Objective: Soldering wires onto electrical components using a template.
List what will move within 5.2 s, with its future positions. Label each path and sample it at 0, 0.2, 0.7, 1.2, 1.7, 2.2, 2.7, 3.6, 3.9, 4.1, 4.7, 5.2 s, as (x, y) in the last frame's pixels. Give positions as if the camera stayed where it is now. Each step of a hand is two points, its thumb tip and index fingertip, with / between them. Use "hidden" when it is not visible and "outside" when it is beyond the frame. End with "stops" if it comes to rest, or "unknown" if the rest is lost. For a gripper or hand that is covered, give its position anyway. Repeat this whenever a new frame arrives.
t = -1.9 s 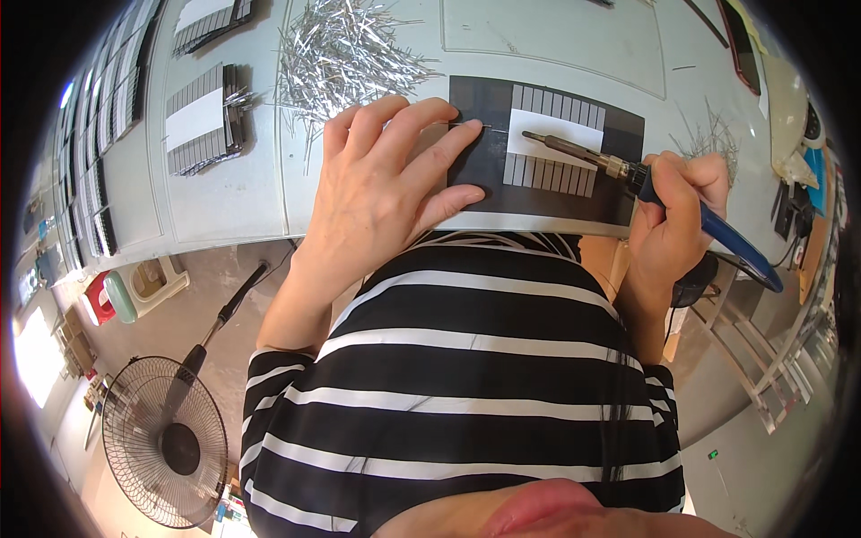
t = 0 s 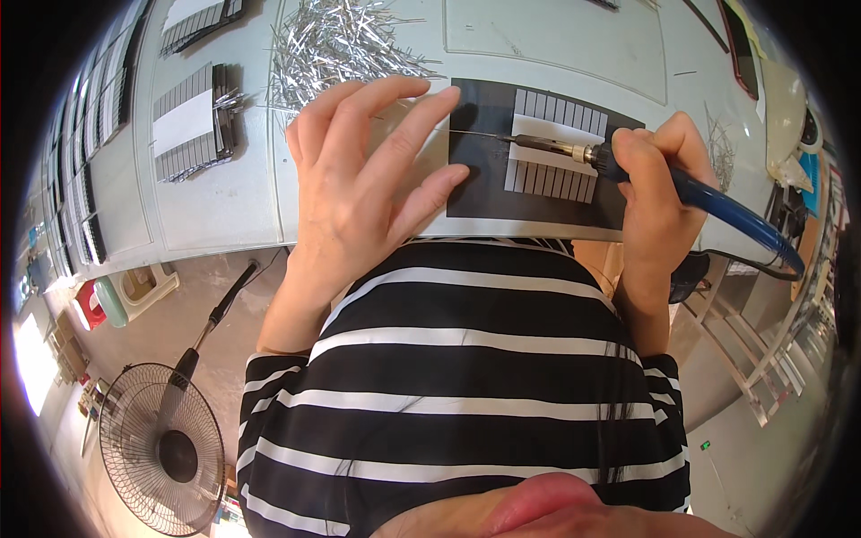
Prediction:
blue soldering iron: (612, 161) (611, 158) (708, 185) (701, 197) (700, 195) (703, 206) (705, 205) (683, 155) (708, 167) (688, 160) (665, 142) (651, 136)
striped cell panel with white tape: (556, 145) (556, 145) (556, 145) (547, 160) (528, 182) outside outside outside hidden hidden hidden hidden
striped cell panel with white tape: (183, 121) (183, 121) (183, 121) (183, 121) (183, 121) (183, 121) (183, 121) (183, 121) (173, 112) (228, 127) (550, 145) (551, 142)
thin silver wire strip: hidden hidden hidden hidden hidden hidden hidden hidden (654, 153) (635, 160) (601, 149) (593, 148)
left hand: (456, 171)/(455, 105) (437, 155)/(434, 93) (455, 156)/(465, 99) (529, 206)/(565, 135) (486, 224)/(563, 148) outside outside (194, 152)/(198, 60) (174, 155)/(163, 63) (219, 146)/(215, 40) (520, 194)/(558, 129) (528, 184)/(557, 145)
right hand: (615, 130)/(647, 172) (615, 123)/(645, 167) (731, 195)/(729, 180) (676, 198)/(696, 176) (686, 193)/(699, 171) (689, 207)/(709, 187) (686, 204)/(705, 181) (633, 154)/(657, 147) (651, 159)/(677, 155) (621, 162)/(656, 153) (611, 148)/(632, 138) (599, 146)/(622, 136)

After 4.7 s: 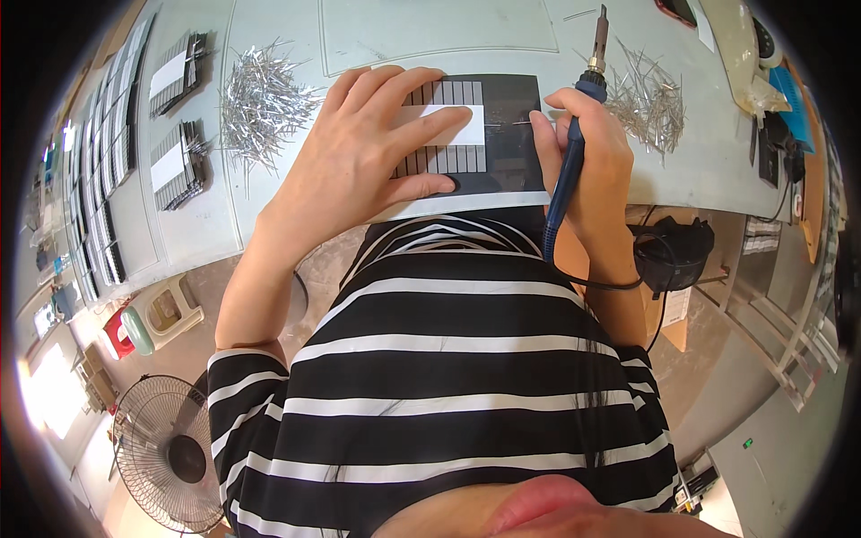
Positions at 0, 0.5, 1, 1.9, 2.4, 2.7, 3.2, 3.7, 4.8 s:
blue soldering iron: (588, 94) (568, 93) (579, 94) (580, 91) (580, 92) (579, 92) (612, 107) (649, 127) (607, 139)
left hand: (445, 185)/(463, 114) (451, 174)/(469, 129) (451, 166)/(469, 132) (439, 168)/(474, 128) (436, 166)/(485, 128) (435, 166)/(491, 130) (435, 165)/(492, 131) (441, 163)/(494, 129) (442, 167)/(495, 132)
right hand: (536, 119)/(548, 100) (521, 121)/(531, 101) (527, 124)/(540, 104) (518, 123)/(540, 96) unknown

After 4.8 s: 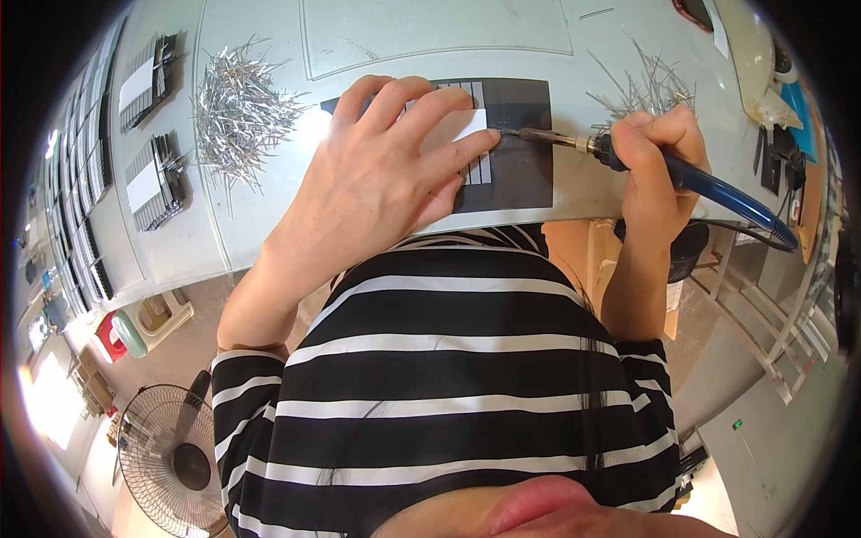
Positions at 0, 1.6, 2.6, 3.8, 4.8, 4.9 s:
blue soldering iron: (616, 152) (606, 150) (678, 144) (661, 132) (523, 147) (518, 149)
striped cell panel with white tape: (448, 133) (444, 134) (429, 140) stops
thin silver wire strip: hidden hidden hidden (357, 143) (373, 150) (374, 151)
left hand: (436, 171)/(494, 136) (439, 170)/(479, 126) (316, 185)/(297, 143) (398, 199)/(349, 137) (405, 212)/(370, 155) (405, 212)/(370, 155)
right hand: (610, 123)/(641, 155) (602, 122)/(635, 151) (701, 128)/(695, 154) (680, 109)/(680, 147) (503, 114)/(556, 140) (496, 117)/(548, 139)

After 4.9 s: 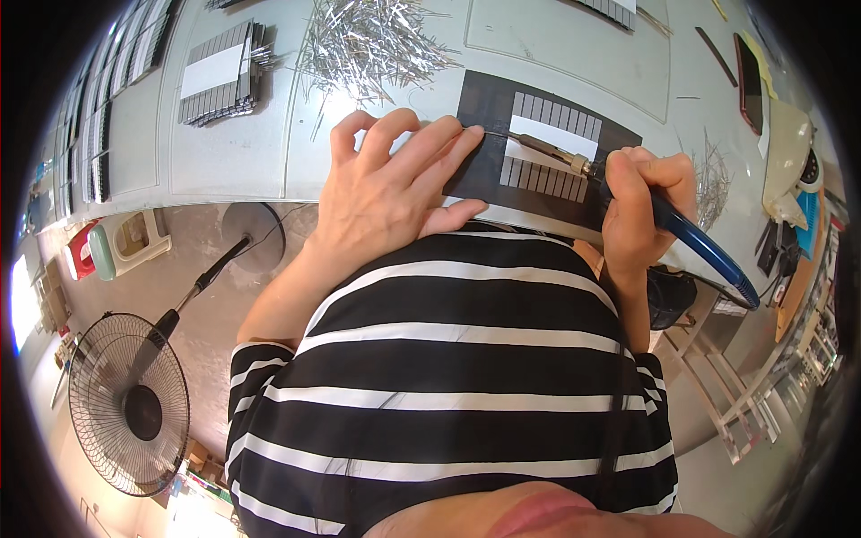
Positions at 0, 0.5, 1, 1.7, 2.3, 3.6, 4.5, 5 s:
blue soldering iron: (612, 182) (606, 179) (595, 174) (590, 172) (649, 189) (591, 173) (641, 178) (678, 190)
left hand: (477, 199)/(468, 135) (475, 199)/(469, 135) (474, 198)/(472, 135) (479, 193)/(435, 112) (437, 149)/(437, 99) unknown
right hand: (604, 150)/(637, 183) (602, 149)/(633, 182) (593, 151)/(626, 180) (583, 149)/(616, 178) (657, 168)/(670, 201) (583, 149)/(617, 180) (646, 161)/(662, 185) (683, 191)/(698, 199)

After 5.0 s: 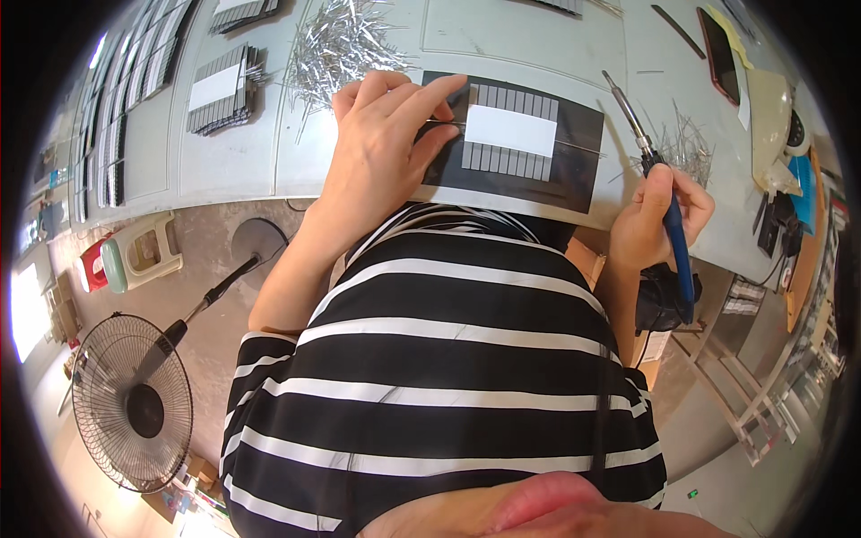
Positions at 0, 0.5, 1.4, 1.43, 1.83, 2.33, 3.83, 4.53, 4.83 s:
blue soldering iron: (655, 167) (651, 170) (663, 168) (664, 168) (672, 186) (659, 188) (687, 155) (686, 142) (652, 133)
striped cell panel with white tape: (510, 132) (511, 136) (506, 172) (505, 173) (553, 7) outside stops
striped cell panel with white tape: (215, 89) (215, 89) (215, 89) (215, 89) (215, 89) (215, 89) (210, 91) (510, 146) (517, 141)
thin silver wire strip: (579, 148) (581, 141) (569, 179) (567, 180) (610, 5) hidden hidden hidden hidden
left hand: (446, 131)/(465, 87) (446, 134)/(461, 86) (485, 206)/(546, 136) (482, 210)/(546, 140) (518, 53)/outside (512, 12)/outside (230, 105)/(250, 20) (484, 165)/(542, 116) (495, 178)/(530, 128)
right hand: (659, 166)/(677, 173) (652, 168)/(673, 174) (665, 166)/(681, 173) (664, 166)/(679, 173) (675, 190)/(685, 190) (657, 194)/(669, 193) (680, 154)/(673, 137) (634, 139)/(663, 128) (608, 163)/(627, 130)

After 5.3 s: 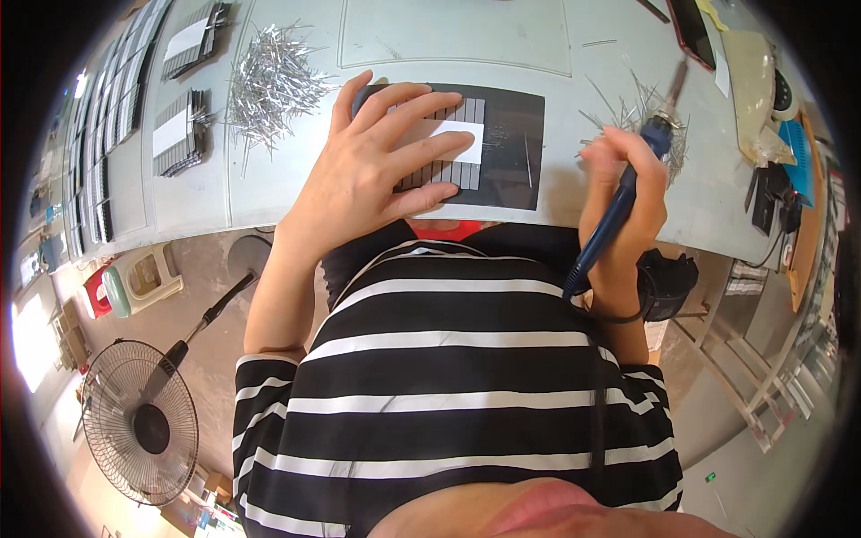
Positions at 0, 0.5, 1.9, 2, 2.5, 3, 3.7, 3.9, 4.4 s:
blue soldering iron: (652, 141) (620, 129) (582, 114) (580, 115) (576, 115) (577, 115) (653, 175) (624, 179) (619, 187)
left hand: (447, 189)/(463, 143) (451, 175)/(468, 137) (443, 189)/(491, 152) stops
right hand: (566, 149)/(601, 125) (538, 141)/(578, 121) (522, 148)/(539, 123) (522, 149)/(536, 125) (519, 147)/(534, 122) (519, 148)/(533, 124) (676, 181)/(673, 168) (627, 170)/(647, 170) (627, 174)/(645, 193)

